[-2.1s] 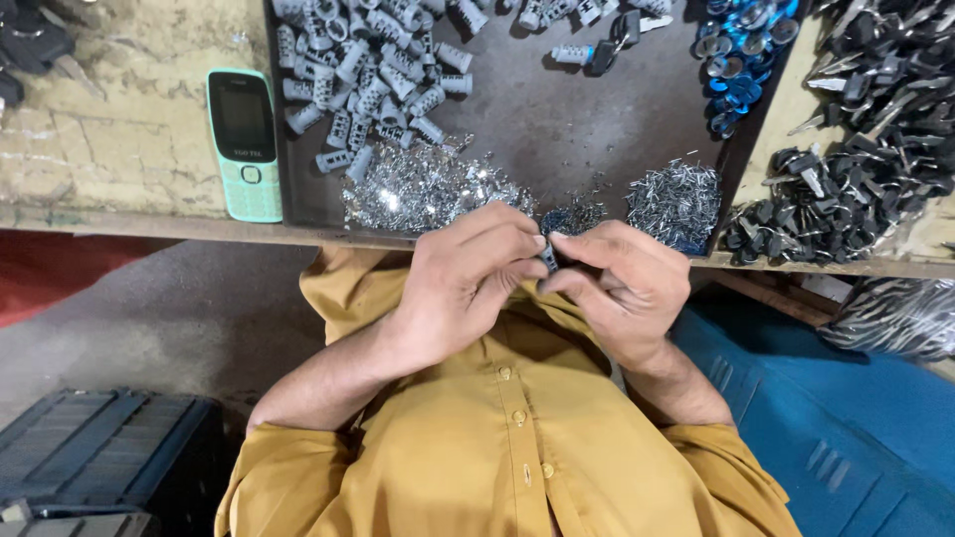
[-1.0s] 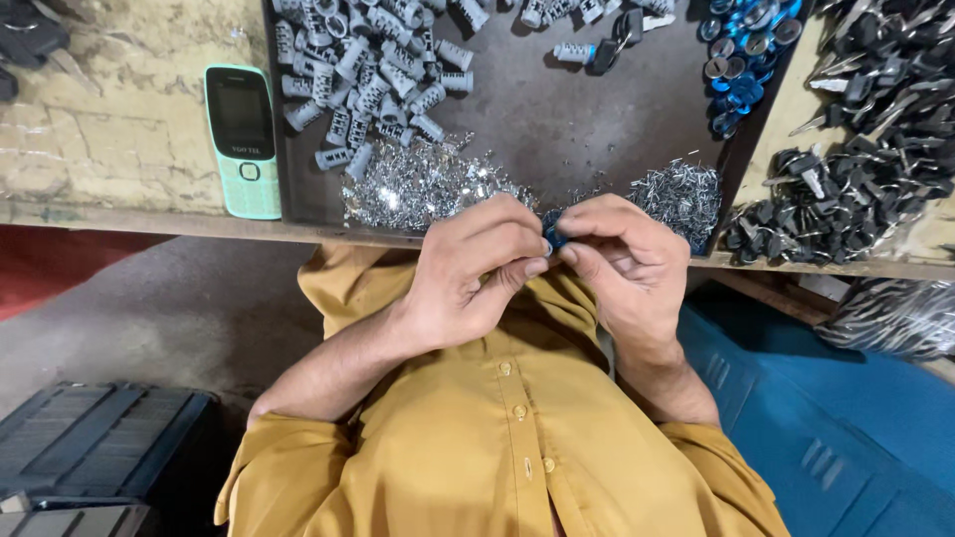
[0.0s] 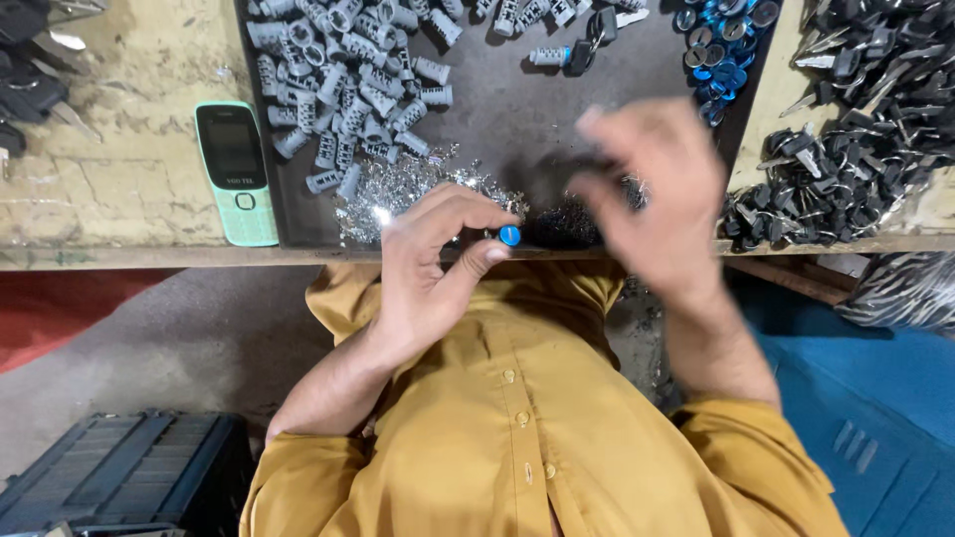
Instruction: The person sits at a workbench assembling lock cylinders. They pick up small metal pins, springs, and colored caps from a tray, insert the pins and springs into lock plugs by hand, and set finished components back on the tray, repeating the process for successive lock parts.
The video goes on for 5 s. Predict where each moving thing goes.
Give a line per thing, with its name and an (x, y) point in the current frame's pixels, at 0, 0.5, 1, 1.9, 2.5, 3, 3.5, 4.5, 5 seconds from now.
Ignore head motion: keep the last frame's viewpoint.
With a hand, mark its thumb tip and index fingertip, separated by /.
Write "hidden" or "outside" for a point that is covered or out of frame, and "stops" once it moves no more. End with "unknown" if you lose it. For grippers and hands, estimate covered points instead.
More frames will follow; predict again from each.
grey lock plug: (504, 236) (512, 229) (501, 236) (514, 272) (491, 253) (403, 225) (516, 275) (527, 287) (521, 295)
blue lock cap: (510, 236) (516, 229) (509, 234) (521, 271) (506, 250) (422, 221) (527, 274) (536, 286) (530, 291)
ring of black keys with a lock plug attached: (588, 43) (592, 55) (540, 272) (539, 268) (527, 250) (620, 227) (608, 232) (584, 241) (572, 263)
left hand: (511, 248)/(503, 225) (519, 238)/(511, 216) (507, 239)/(507, 216) (510, 281)/(518, 253) (506, 261)/(502, 232) (431, 221)/(432, 203) (506, 268)/(529, 260) (516, 276)/(537, 275) (510, 290)/(520, 267)
right hand: (576, 185)/(588, 123) (630, 63)/(622, 35) (563, 244)/(560, 229) (542, 262)/(556, 198) (528, 247)/(519, 212) (620, 215)/(601, 179) (507, 288)/(534, 251) (509, 322)/(539, 261) (534, 292)/(529, 229)

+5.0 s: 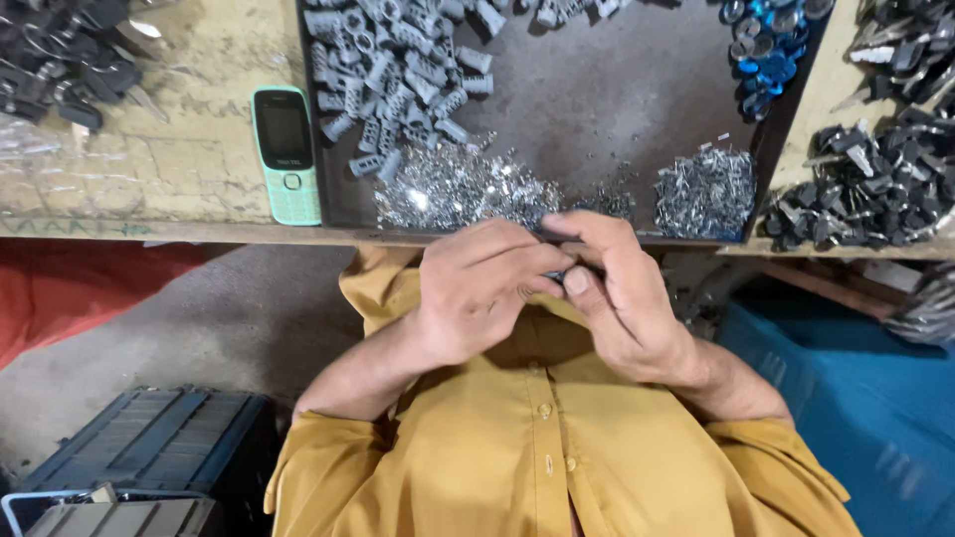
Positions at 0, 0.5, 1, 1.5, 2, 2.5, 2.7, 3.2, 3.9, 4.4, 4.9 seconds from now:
ring of black keys with a lock plug attached: (607, 256) (594, 275) hidden hidden hidden hidden hidden hidden hidden hidden hidden
small silver metal piece: hidden hidden hidden (524, 167) (531, 243) (560, 270) (550, 252) (545, 258) (590, 248) (589, 246) (570, 252)
left hand: (543, 281)/(554, 257) (527, 254)/(500, 181) (493, 217)/(487, 192) (475, 220)/(473, 205) (525, 256)/(518, 247) (547, 269)/(544, 269) (542, 254)/(536, 255) (542, 261)/(531, 261) (573, 252)/(571, 252) (578, 249)/(569, 254) (564, 253)/(558, 258)
right hand: (567, 284)/(565, 220) (584, 262)/(574, 245) (536, 196)/(527, 154) (548, 182)/(534, 167) (549, 250)/(535, 239) (560, 273)/(581, 246) (623, 167)/(636, 149) (660, 138)/(674, 127) (596, 240)/(607, 238) (599, 245)/(606, 233) (714, 220)/(717, 191)

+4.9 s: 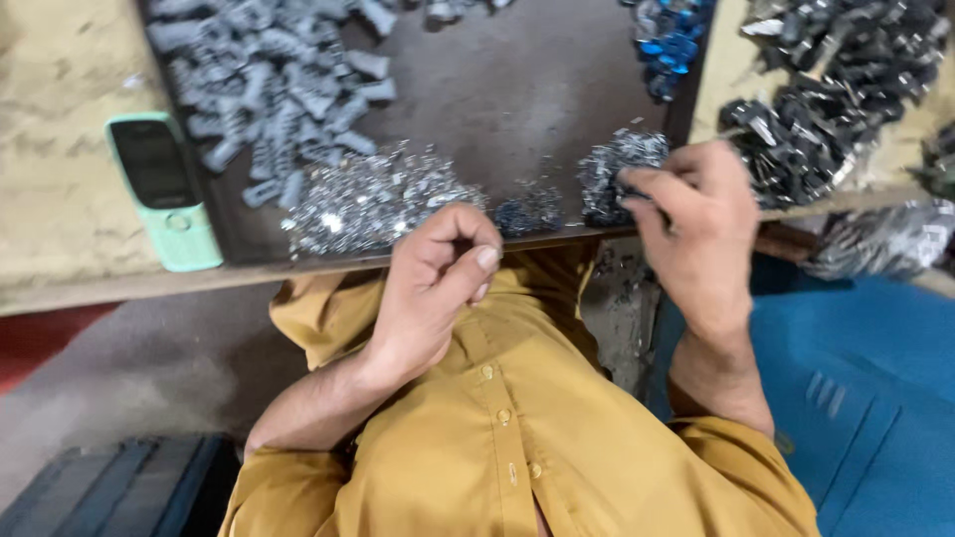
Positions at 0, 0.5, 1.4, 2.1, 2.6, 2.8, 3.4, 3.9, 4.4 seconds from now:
grey lock plug: hidden hidden hidden hidden hidden (461, 95) (475, 152) (523, 223) (519, 244)
small silver metal piece: (498, 252) (491, 255) (516, 245) (515, 244) (459, 242) (453, 229) (454, 229) (500, 239) (507, 247)
left hand: (493, 253)/(487, 260) (488, 256)/(482, 258) (501, 243)/(507, 249) (506, 247)/(494, 255) (453, 242)/(444, 251) (449, 232)/(440, 241) (447, 234)/(441, 239) (489, 240)/(482, 241) (496, 249)/(487, 252)
right hand: (634, 200)/(632, 173) (654, 179)/(661, 169) (514, 245)/(536, 239) (517, 247)/(533, 230) (399, 62)/(396, 43) (447, 86)/(433, 54) (485, 163)/(464, 123) (528, 231)/(528, 202) (517, 243)/(524, 222)

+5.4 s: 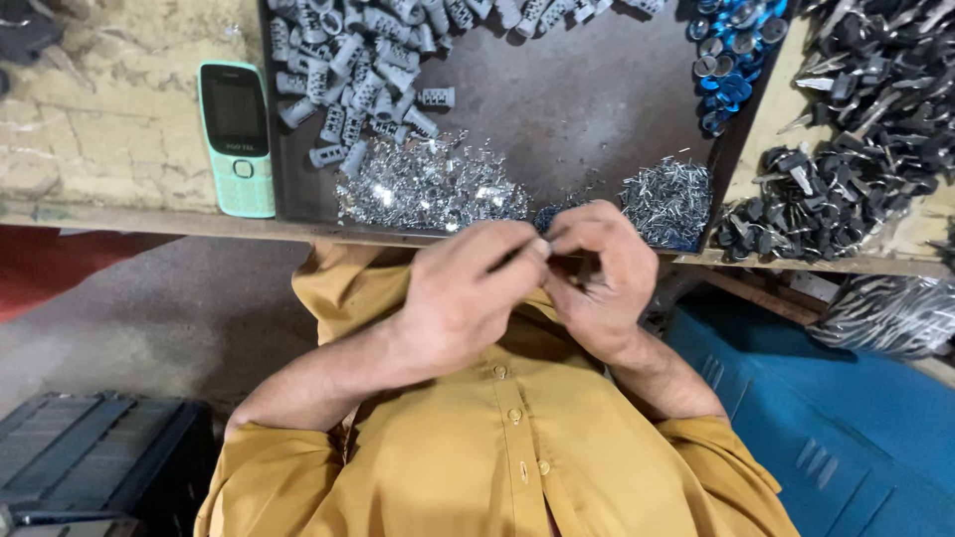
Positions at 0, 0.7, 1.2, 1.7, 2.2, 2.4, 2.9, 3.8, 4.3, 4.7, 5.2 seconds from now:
grey lock plug: (545, 248) (541, 248) (539, 249) (533, 290) (525, 237) (530, 234) (527, 230) (457, 219) (485, 242) (488, 247) (507, 264)
blue lock cap: hidden (585, 195) (553, 241) (538, 278) (530, 238) (536, 234) (533, 232) (465, 217) (493, 242) (500, 248) (520, 259)
black-headed key on a ring: hidden hidden hidden hidden hidden (880, 180) (714, 201) (597, 216) (580, 228) (558, 239) (539, 249)
left hand: (527, 268)/(534, 253) (525, 257)/(518, 241) (537, 268)/(528, 257) (536, 282)/(545, 205) (542, 248)/(534, 225) (543, 246)/(532, 219) (532, 234)/(534, 219) (462, 224)/(464, 203) (497, 251)/(494, 225) (505, 253)/(500, 228) (490, 273)/(513, 241)
right hand: (524, 250)/(555, 241) (607, 194)/(598, 182) (558, 255)/(563, 229) (518, 306)/(542, 253) (781, 185)/(803, 156) (844, 172)/(883, 156) (696, 226)/(709, 228) (580, 224)/(578, 178) (580, 230)/(597, 209) (552, 247)/(572, 237) (533, 260)/(545, 254)

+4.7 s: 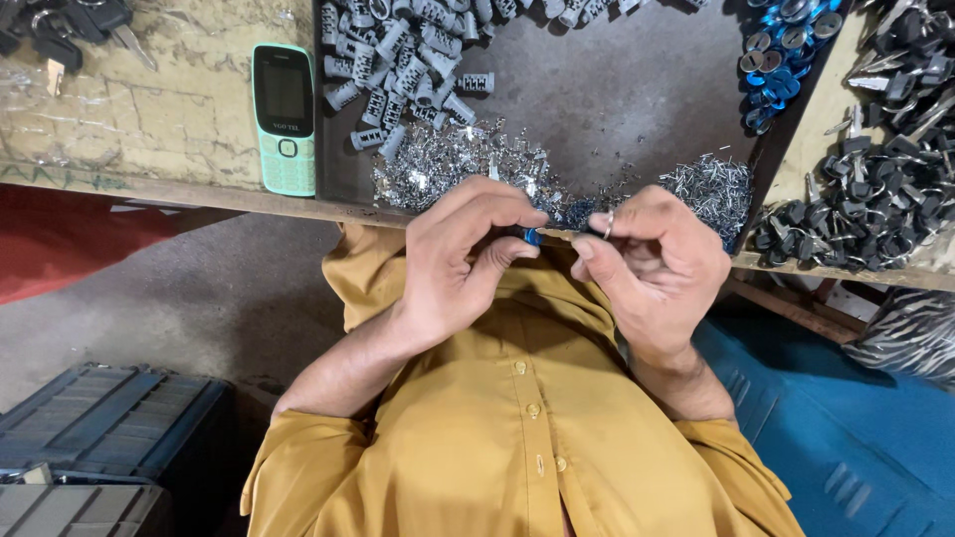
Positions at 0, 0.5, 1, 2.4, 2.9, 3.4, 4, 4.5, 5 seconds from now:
grey lock plug: (521, 236) (538, 253) (554, 270) hidden hidden hidden hidden hidden hidden
blue lock cap: (533, 237) (551, 249) (569, 260) hidden hidden hidden hidden hidden hidden
black-headed key on a ring: (591, 231) (570, 241) (620, 251) hidden hidden hidden hidden hidden hidden
single black-headed key: hidden (495, 191) (495, 191) (515, 203) (536, 245) (698, 216) hidden hidden hidden
left hand: (536, 242)/(534, 217) (520, 262)/(546, 230) (482, 225)/(458, 187) (457, 198)/(444, 189) (434, 194)/(430, 187) (434, 184)/(425, 179) (440, 190)/(433, 181) (453, 197)/(446, 189) (503, 230)/(490, 201)
right hand: (585, 239)/(605, 230) (564, 252)/(576, 246) (588, 263)/(587, 238) (552, 187)/(535, 175) (545, 235)/(538, 218) (726, 192)/(717, 170) (659, 176)/(664, 156) (516, 182)/(504, 160) (544, 203)/(543, 191)

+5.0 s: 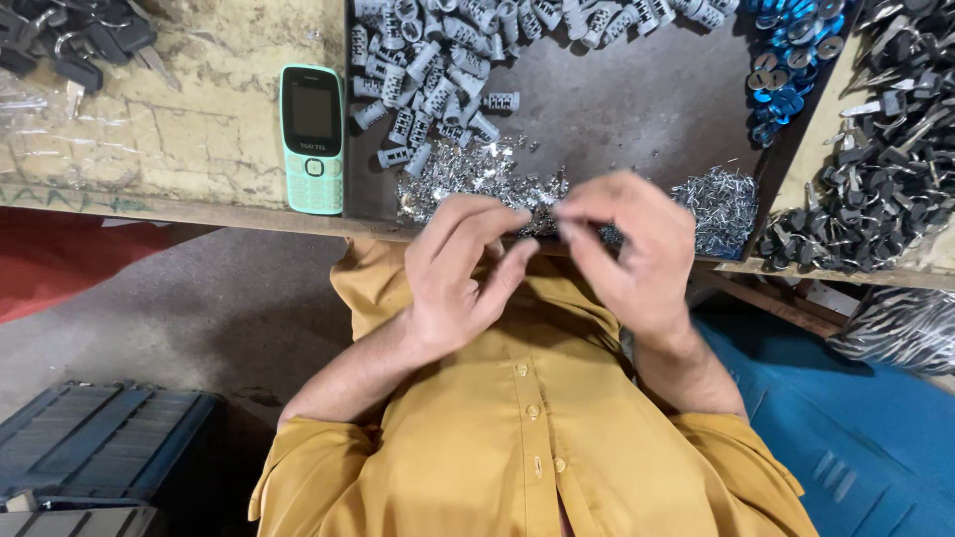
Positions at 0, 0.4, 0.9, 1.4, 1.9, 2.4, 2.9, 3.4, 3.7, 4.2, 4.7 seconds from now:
small silver metal piece: (554, 210) (550, 270) (547, 251) (538, 255) (595, 245) (603, 252) (594, 254) (586, 258) (586, 259) (608, 269) (619, 259)
left hand: (524, 244)/(513, 217) (538, 278)/(538, 273) (541, 249)/(532, 250) (532, 259)/(524, 257) (583, 243)/(577, 246) (590, 249)/(582, 252) (587, 253)/(583, 254) (579, 254)/(576, 257) (580, 257)/(573, 258) (600, 266)/(593, 266) (606, 253)/(606, 263)
right hand: (564, 217)/(565, 207) (557, 277)/(564, 268) (617, 186)/(627, 159) (636, 147)/(635, 134) (603, 248)/(606, 242) (612, 258)/(615, 243) (709, 236)/(724, 200) (709, 245)/(732, 220) (730, 230)/(745, 221) (742, 246)/(729, 248) (618, 259)/(642, 260)

